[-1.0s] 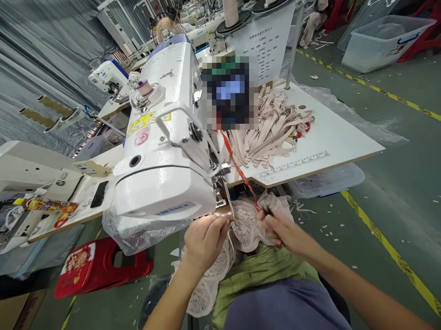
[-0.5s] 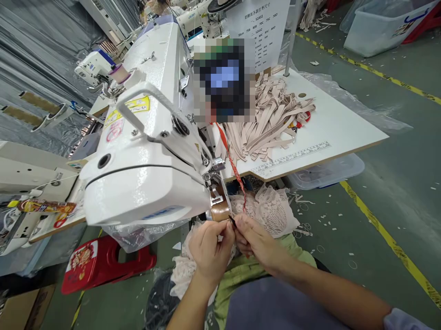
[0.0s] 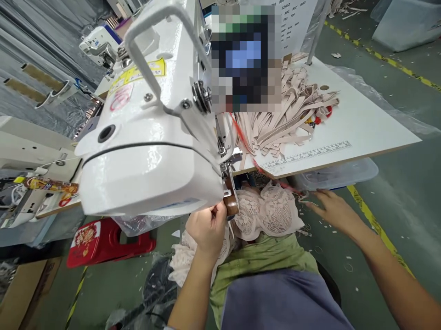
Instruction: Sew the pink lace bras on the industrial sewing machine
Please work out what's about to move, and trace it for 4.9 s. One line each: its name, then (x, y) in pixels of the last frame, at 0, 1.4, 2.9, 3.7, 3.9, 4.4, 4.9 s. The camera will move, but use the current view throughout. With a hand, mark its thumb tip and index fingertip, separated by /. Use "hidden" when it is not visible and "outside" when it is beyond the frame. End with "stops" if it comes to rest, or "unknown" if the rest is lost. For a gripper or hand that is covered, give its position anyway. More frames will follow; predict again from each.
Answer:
pink lace bra: (265, 213) (265, 213) (261, 211) (274, 255) (255, 252) (235, 227) (233, 228)
left hand: (215, 199)/(217, 210) (217, 198)/(217, 211) (244, 251)/(249, 253) (271, 256)/(264, 232) (235, 226)/(232, 234) (218, 199)/(217, 205) (215, 200)/(213, 208)
right hand: (305, 200)/(306, 193) (282, 205)/(279, 204) (288, 201)/(285, 195) (256, 246)/(257, 245) (241, 227)/(243, 217) (235, 198)/(241, 193) (236, 198)/(242, 193)

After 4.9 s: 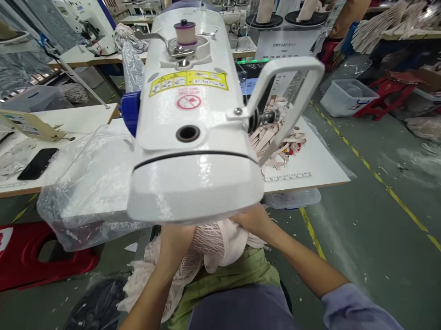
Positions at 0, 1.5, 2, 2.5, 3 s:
pink lace bra: (217, 242) (254, 225) (242, 219) stops
pink lace bra: hidden (165, 266) (174, 263) (222, 314) (253, 274)
left hand: (199, 211)/(196, 219) (227, 247)/(234, 234) (159, 301)/(155, 321) (201, 268)/(199, 276) (239, 257)/(226, 272)
right hand: (221, 211)/(226, 206) (277, 214)/(278, 209) (235, 222)/(240, 216) outside/(222, 321) (259, 273)/(253, 245)

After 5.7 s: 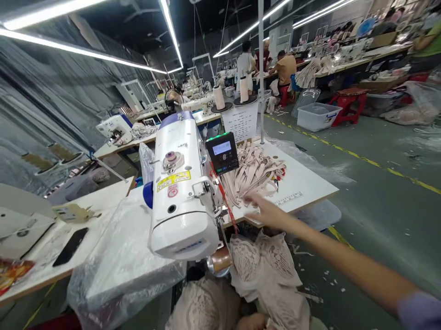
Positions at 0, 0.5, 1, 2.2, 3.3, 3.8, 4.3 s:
pink lace bra: hidden hidden (267, 307) (234, 282) (233, 285) (231, 296) (241, 276)
right hand: (246, 225)/(242, 218) (224, 160)/(227, 155) (240, 246)/(228, 230) (229, 253)/(237, 252) unknown

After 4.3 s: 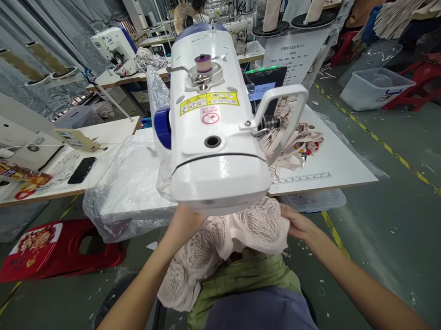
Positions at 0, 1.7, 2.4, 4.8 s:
pink lace bra: (241, 231) (245, 231) (240, 229) (274, 221)
pink lace bra: hidden (180, 264) (180, 264) (247, 255)
left hand: (210, 205)/(204, 210) (216, 238)/(203, 220) (225, 253)/(226, 233) (240, 235)/(240, 231)
right hand: (270, 213)/(257, 209) (241, 210)/(258, 219) (255, 217)/(259, 226) unknown

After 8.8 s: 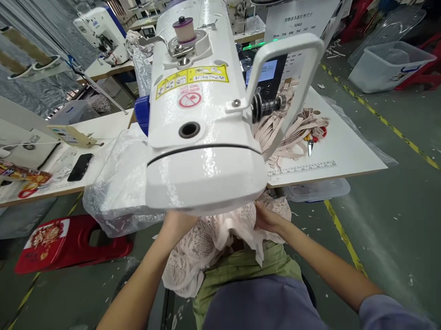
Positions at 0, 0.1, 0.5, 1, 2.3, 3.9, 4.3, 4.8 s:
pink lace bra: (227, 231) (229, 231) (243, 225) (271, 290) (230, 234) (256, 223) (261, 217) (261, 217)
pink lace bra: hidden hidden hidden hidden hidden (192, 247) (194, 250) (255, 296)
left hand: (194, 190)/(183, 205) (198, 193)/(188, 208) (212, 197)/(205, 198) (261, 274)/(254, 240) (207, 205)/(207, 205) (204, 247)/(200, 237) (179, 281)/(181, 299) (233, 251)/(225, 261)

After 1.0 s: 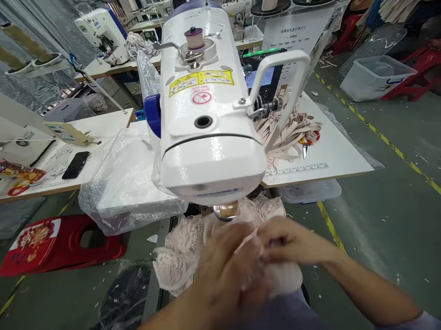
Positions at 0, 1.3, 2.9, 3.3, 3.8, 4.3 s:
pink lace bra: (269, 266) (230, 226) (253, 222) (258, 216) stops
pink lace bra: hidden hidden (189, 247) (190, 250) (251, 290) (249, 260)
left hand: (257, 266)/(252, 233) (206, 204)/(206, 203) (201, 247)/(196, 238) (175, 281)/(176, 300) (230, 248)/(222, 259) (244, 234)/(228, 250)
right hand: (267, 237)/(264, 243) (234, 203)/(253, 209) (252, 205)/(250, 193) (248, 227)/(249, 207) outside/(297, 305) (244, 236)/(251, 239)

